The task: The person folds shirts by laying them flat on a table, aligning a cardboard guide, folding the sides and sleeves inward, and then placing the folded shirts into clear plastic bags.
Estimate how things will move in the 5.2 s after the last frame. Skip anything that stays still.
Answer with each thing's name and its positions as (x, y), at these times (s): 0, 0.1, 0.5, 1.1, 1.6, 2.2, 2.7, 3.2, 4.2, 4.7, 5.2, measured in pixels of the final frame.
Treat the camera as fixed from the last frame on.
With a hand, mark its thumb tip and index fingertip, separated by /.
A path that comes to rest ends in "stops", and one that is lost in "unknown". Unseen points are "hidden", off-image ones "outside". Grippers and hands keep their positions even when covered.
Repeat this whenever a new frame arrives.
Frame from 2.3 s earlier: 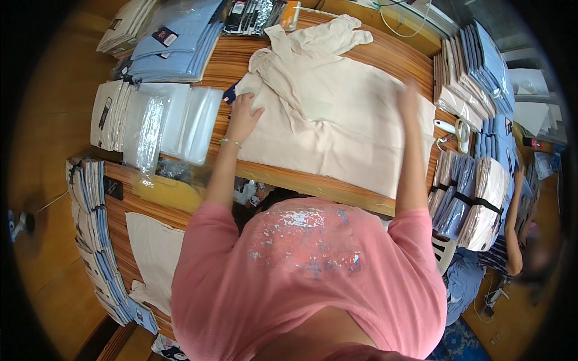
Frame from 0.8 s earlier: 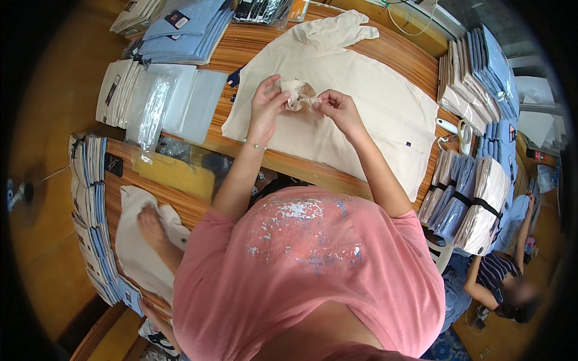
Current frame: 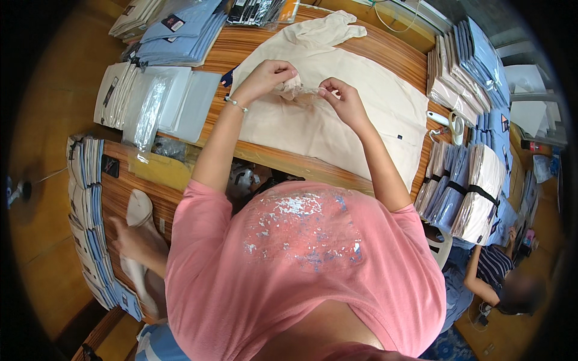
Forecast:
cream long-sleeved shirt: (330, 108) (331, 107) (340, 113) (375, 124) (397, 153) (396, 129) (382, 96) stops
roll of masking tape: (457, 129) (457, 129) (457, 129) (457, 129) (457, 129) (457, 129) (441, 108) (358, 112) (364, 117) (366, 112) (362, 123)
left hand: (297, 75)/(294, 80) (300, 76)/(297, 80) (320, 93)/(319, 93) (342, 139)/(345, 133) (341, 148)/(347, 143) (327, 136)/(330, 122) (313, 136)/(316, 121) (344, 111)/(349, 103) (344, 107)/(345, 103) (353, 107)/(353, 98) (350, 114)/(346, 104)
right hand: (321, 92)/(322, 91) (322, 92)/(323, 91) (327, 98)/(328, 98) (377, 191)/(378, 189) (416, 230)/(416, 225) (394, 170)/(391, 173) (432, 104)/(435, 106) (338, 129)/(347, 116) (343, 126)/(348, 113) (354, 120)/(356, 109) (397, 108)/(402, 103)

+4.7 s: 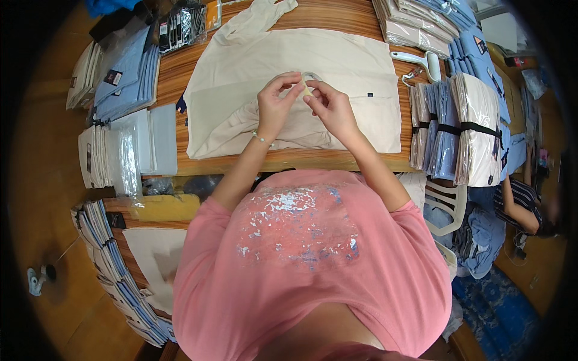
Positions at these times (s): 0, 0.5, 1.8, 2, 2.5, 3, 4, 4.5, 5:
cream long-sleeved shirt: (289, 63) (289, 63) (289, 63) (289, 63) (289, 63) (289, 63) (306, 97) (294, 103) (287, 103)
roll of masking tape: (310, 86) (311, 99) (321, 108) (315, 103) (407, 62) (421, 78) stops
small thread snips with cord: (413, 74) (413, 74) (330, 92) (330, 89) (398, 64) stops
small piece of masking tape: hidden hidden hidden hidden (293, 75) (315, 91) (332, 115) stops
left hand: (300, 85)/(298, 76) (302, 93)/(294, 84) (319, 102)/(316, 87) (315, 98)/(312, 82) (291, 77)/(292, 77) (298, 86)/(314, 92) (330, 111)/(331, 111) (331, 116)/(332, 105) (323, 113)/(321, 96)
right hand: (307, 97)/(306, 86) (354, 65)/(359, 58) (327, 96)/(331, 91) (325, 95)/(331, 93) (391, 67)/(398, 61) (319, 88)/(320, 90) (332, 116)/(333, 116) (331, 113)/(337, 104) (340, 115)/(339, 117)

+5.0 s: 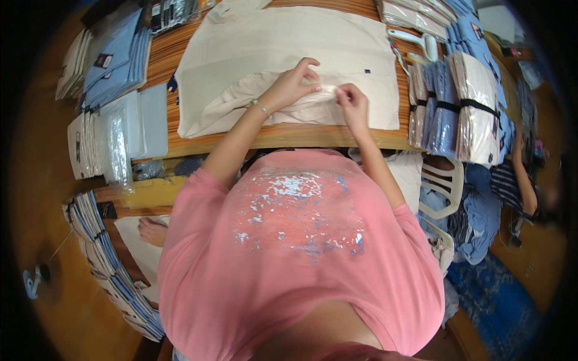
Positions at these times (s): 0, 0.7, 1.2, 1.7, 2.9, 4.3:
cream long-sleeved shirt: (287, 65) (279, 77) (278, 68) (300, 62) (298, 82) (292, 68)
left hand: (320, 87)/(318, 71) (262, 116)/(262, 99) (252, 85)/(250, 70) outside (277, 60)/(282, 65) (132, 86)/(126, 86)
right hand: (337, 90)/(336, 93) (336, 142)/(335, 140) (335, 123)/(335, 121) (329, 117)/(328, 113) (337, 96)/(336, 97) (309, 102)/(309, 81)

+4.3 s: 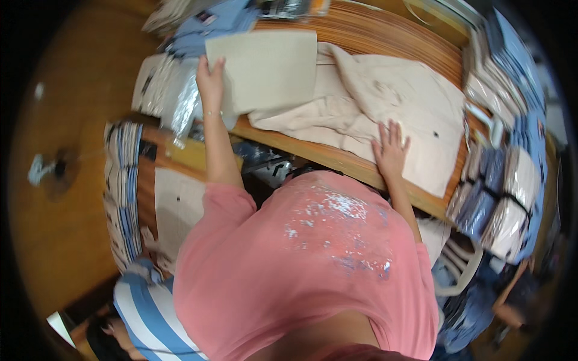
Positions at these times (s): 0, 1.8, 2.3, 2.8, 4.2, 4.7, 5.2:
cream long-sleeved shirt: (370, 104) (369, 109) (376, 103) (399, 97) (371, 104) (372, 101) (379, 102)
white cardboard guide sheet: (264, 70) (211, 98) stops
navy hang tag: (260, 75) (260, 75) (260, 75) (280, 64) (258, 94) (252, 106) (252, 106)
left hand: (222, 58)/(216, 56) (254, 67)/(235, 53) (369, 129)/(377, 114) (304, 79)/(300, 64) (264, 120)/(267, 110) (370, 85)/(367, 77) (399, 88)/(404, 76)
right hand: (374, 140)/(381, 122) (407, 158)/(415, 143) (389, 127)/(388, 112) (517, 94)/(514, 64) (449, 96)/(441, 75) (399, 100)/(403, 94) (412, 99)/(417, 97)

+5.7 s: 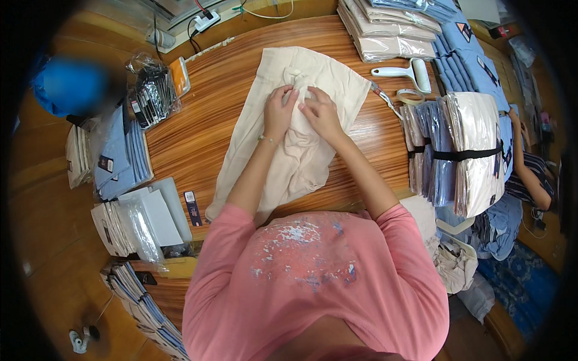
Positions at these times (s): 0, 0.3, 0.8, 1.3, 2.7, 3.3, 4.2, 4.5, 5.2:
cream long-sleeved shirt: (294, 135) (293, 131) (291, 131) (290, 127) (388, 192) (438, 277) (463, 272) stops
left hand: (293, 93)/(292, 91) (289, 87)/(292, 88) (284, 92)/(275, 87) (271, 95)/(256, 86) (368, 200)/(371, 167) (447, 271)/(453, 263) (466, 267)/(473, 260) (461, 267)/(466, 260) (428, 211)/(432, 203)
right hand: (306, 105)/(306, 95) (313, 82)/(316, 73) (309, 87)/(312, 81) (312, 109)/(316, 94) (389, 230)/(404, 187) (443, 290)/(453, 279) (461, 281)/(462, 283) (457, 282)/(457, 283) (459, 262)/(461, 262)

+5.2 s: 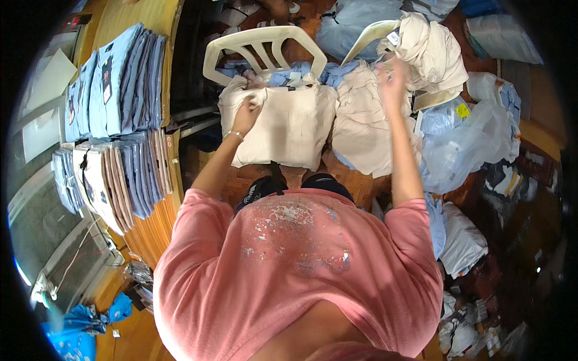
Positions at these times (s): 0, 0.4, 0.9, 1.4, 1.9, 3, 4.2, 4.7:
cream buttoned shirt: (282, 125) (282, 125) (286, 127) (267, 127) (234, 151) (262, 127) (369, 28) (281, 121)
left hand: (263, 107)/(258, 95) (258, 123)/(258, 115) (294, 116)/(297, 110) (238, 117)/(236, 111) (142, 209)/(133, 199) (241, 176)/(241, 172) (117, 107)/(101, 97) (206, 155)/(211, 148)
right hand: (376, 69)/(386, 60) (311, 121)/(313, 120) (298, 116)/(299, 115) (270, 126)/(273, 120) (171, 215)/(164, 208) (266, 158)/(262, 152) (548, 170)/(551, 174) (369, 142)/(366, 141)

